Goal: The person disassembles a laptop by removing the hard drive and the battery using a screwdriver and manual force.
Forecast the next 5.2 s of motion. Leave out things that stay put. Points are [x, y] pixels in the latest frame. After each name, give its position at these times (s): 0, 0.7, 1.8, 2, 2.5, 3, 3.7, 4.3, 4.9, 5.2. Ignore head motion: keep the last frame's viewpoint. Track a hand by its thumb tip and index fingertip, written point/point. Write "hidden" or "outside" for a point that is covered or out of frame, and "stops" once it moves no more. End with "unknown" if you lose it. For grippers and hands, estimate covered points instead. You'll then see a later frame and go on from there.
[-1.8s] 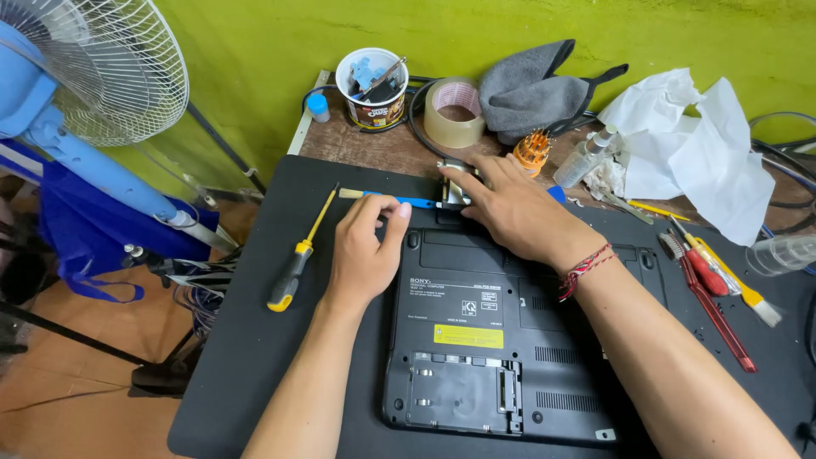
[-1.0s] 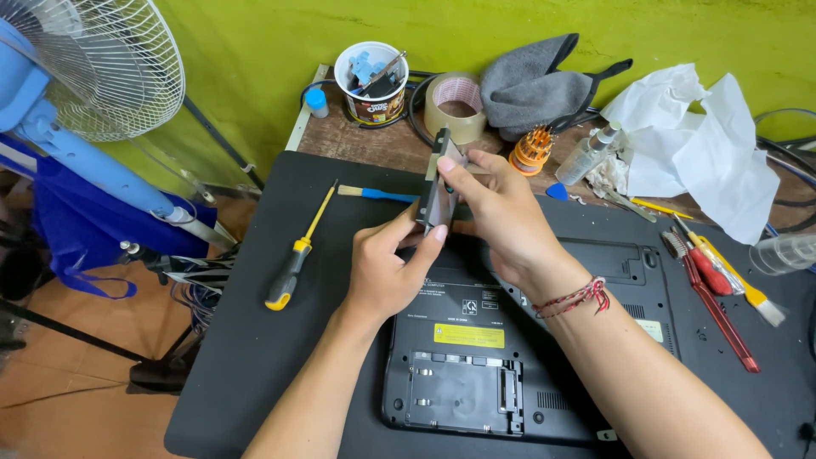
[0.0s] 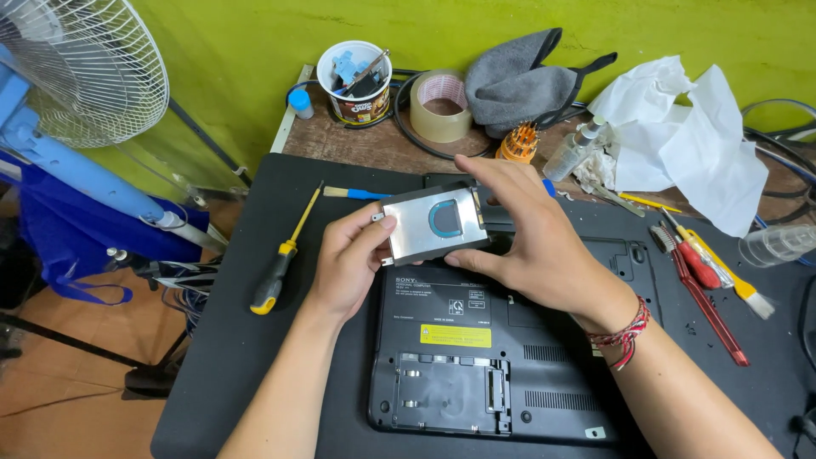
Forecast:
hard drive in metal caddy: [432, 223] [483, 245] [468, 257] [410, 247] [315, 267] [318, 259] [336, 256] stops
left hand: [395, 221]/[408, 228] [422, 269]/[405, 193] [442, 299]/[423, 203] [391, 286]/[360, 205] [328, 305]/[283, 261] [331, 292]/[281, 259] [328, 262]/[300, 244] [432, 242]/[425, 226] [408, 232]/[424, 222] [395, 234]/[410, 222]
right hand: [448, 261]/[453, 160] [488, 289]/[495, 207] [484, 310]/[498, 199] [447, 285]/[464, 177] [349, 272]/[316, 202] [416, 214]/[368, 163] [650, 242]/[621, 219] [659, 254]/[637, 235] [658, 256]/[648, 232] [640, 259]/[636, 237]

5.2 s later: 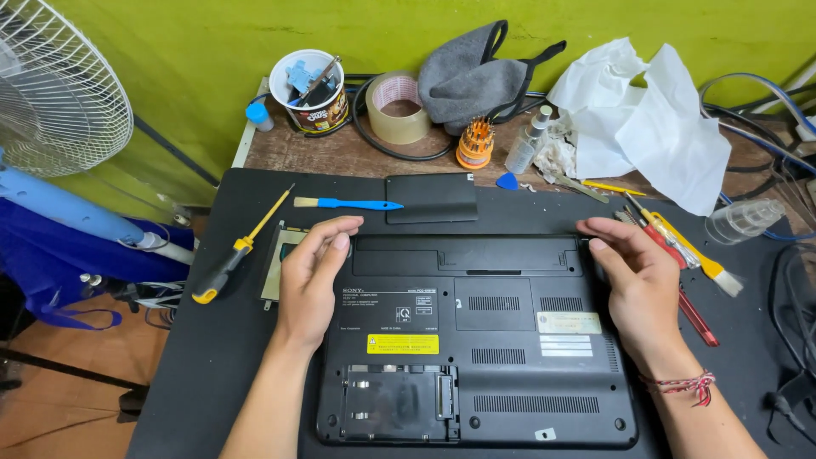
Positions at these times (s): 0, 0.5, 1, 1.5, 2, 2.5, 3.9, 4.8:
long black laptop battery: [468, 256] [468, 256] [468, 256] [468, 256] [468, 256] [468, 256] [475, 256] [465, 238]
left hand: [342, 237]/[360, 224] [363, 244]/[370, 231] [396, 263]/[392, 244] [401, 264]/[394, 237] [440, 257]/[436, 236] [441, 257]/[446, 235] [447, 254]/[463, 240] [427, 207]/[442, 208]
right hand: [594, 244]/[591, 222] [580, 248]/[572, 231] [565, 259]/[556, 236] [565, 257]/[556, 237] [570, 253]/[559, 235] [563, 257]/[550, 250] [484, 270]/[483, 238] [493, 233]/[504, 230]

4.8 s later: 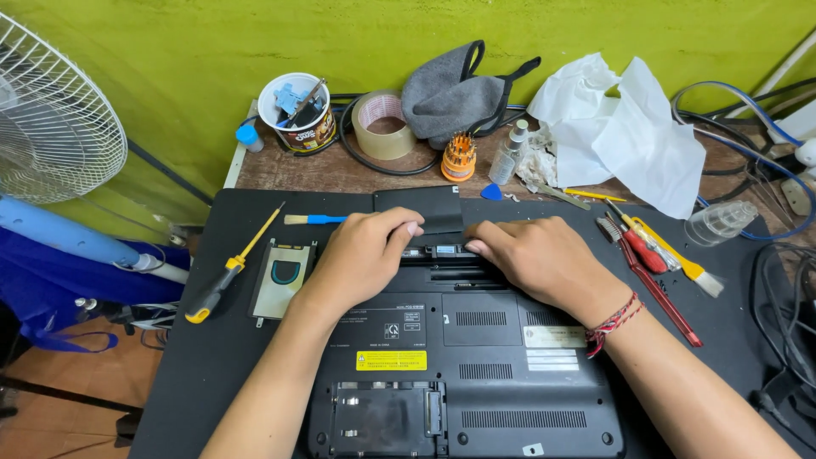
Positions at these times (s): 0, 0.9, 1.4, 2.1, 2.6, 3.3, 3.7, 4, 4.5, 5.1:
long black laptop battery: [444, 251] [443, 238] [446, 211] [423, 209] [329, 194] [336, 188] [337, 187] [336, 185] [317, 186] [317, 186]
left hand: [410, 222]/[426, 222] [404, 250]/[410, 231] [390, 224]/[386, 210] [356, 212]/[350, 192] [269, 195]/[272, 176] [269, 190]/[278, 172] [268, 189]/[280, 171] [264, 181]/[271, 159] [465, 210]/[469, 209] [550, 238]/[555, 233]
right hand: [475, 245]/[486, 242] [467, 244]/[473, 232] [542, 188]/[519, 192] [495, 221]/[485, 185] [386, 205]/[372, 171] [386, 198]/[370, 165] [385, 194]/[374, 171] [397, 217]/[387, 191] [543, 235]/[542, 233] [674, 253]/[666, 243]

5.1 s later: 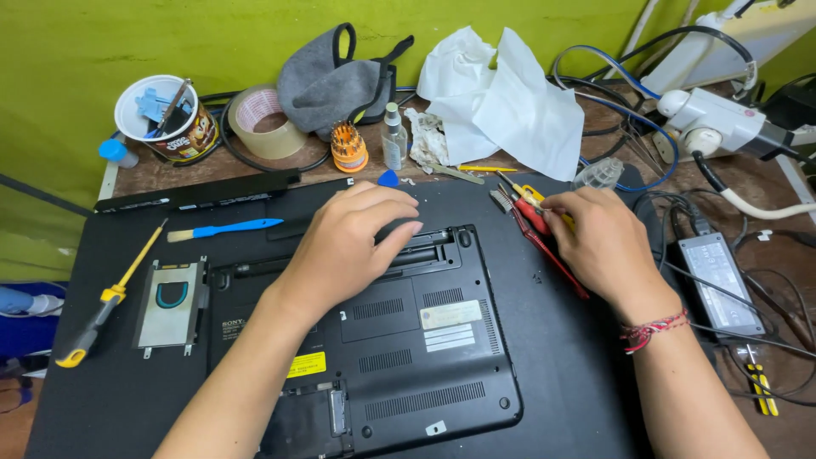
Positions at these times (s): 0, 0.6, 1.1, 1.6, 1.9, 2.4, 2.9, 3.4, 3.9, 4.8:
yellow and black screwdriver: [112, 296] [112, 296] [112, 296] [112, 296] [112, 296] [86, 303] [211, 171] [605, 235] [639, 241] [644, 246]
left hand: [415, 220]/[420, 214] [440, 230]/[445, 221] [382, 221]/[391, 219] [86, 250]/[93, 247] [5, 311]/[29, 298] outside [95, 330]/[101, 313] [375, 263]/[372, 250] [506, 306]/[505, 276] [497, 296]/[499, 267]
right hand: [552, 216]/[546, 207] [553, 213]/[550, 201] [473, 224]/[473, 217] [196, 275]/[201, 269] [60, 341]/[52, 331] [35, 360]/[34, 356] [144, 183]/[162, 135] [651, 228]/[693, 191] [684, 230]/[722, 198] [689, 237]/[729, 202]

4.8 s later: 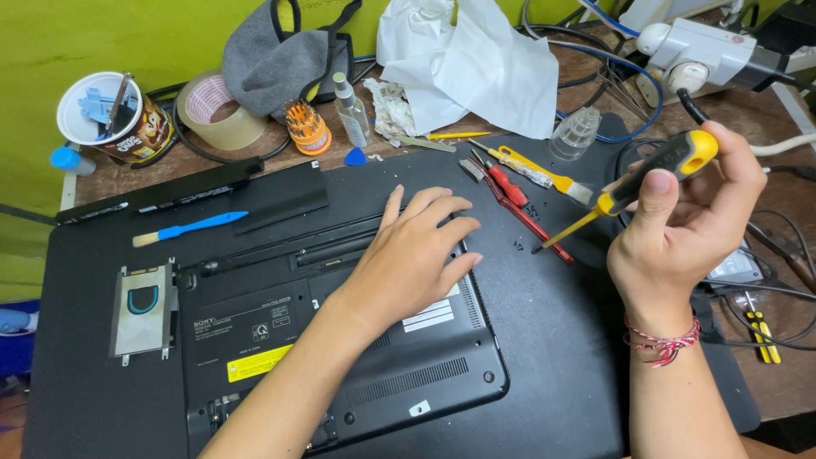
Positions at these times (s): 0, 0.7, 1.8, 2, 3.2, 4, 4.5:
yellow and black screwdriver: [625, 194] [452, 169] [291, 179] [296, 180] [302, 184] [320, 178] [328, 176]
left hand: [475, 263]/[475, 233] [345, 234]/[370, 223] [249, 249]/[265, 243] [250, 249]/[266, 243] [262, 258]/[278, 251] [266, 263]/[276, 249] [269, 266]/[283, 252]
right hand: [666, 175]/[709, 132] [444, 160]/[491, 83] [251, 164]/[271, 113] [259, 166]/[280, 114] [268, 171]/[290, 118] [282, 163]/[318, 119] [294, 155]/[326, 116]

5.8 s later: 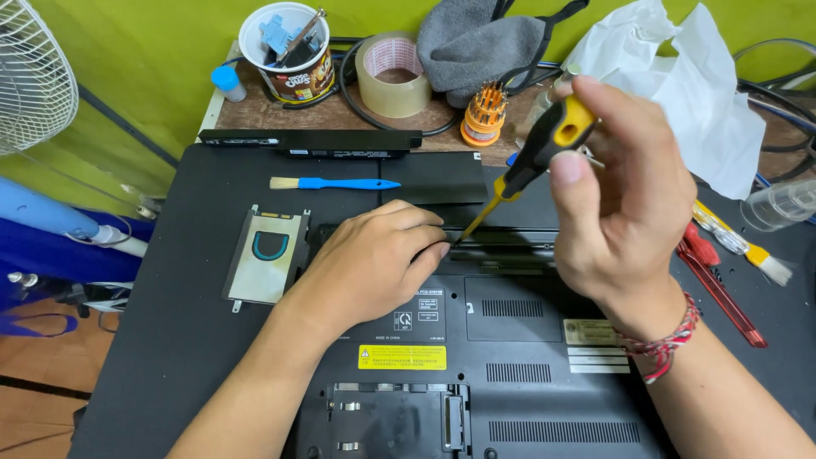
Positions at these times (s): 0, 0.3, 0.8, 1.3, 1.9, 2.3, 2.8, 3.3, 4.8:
yellow and black screwdriver: [519, 175] [518, 174] [512, 172] [507, 169] [515, 166] [512, 168] [515, 176] [500, 173] [499, 179]
right hand: [573, 157]/[586, 89] [576, 128]/[568, 85] [565, 117]/[568, 103] [521, 103]/[573, 95] [547, 107]/[572, 84] [543, 104]/[567, 89] [527, 117]/[556, 92] [541, 118]/[532, 95] [499, 141]/[534, 97]

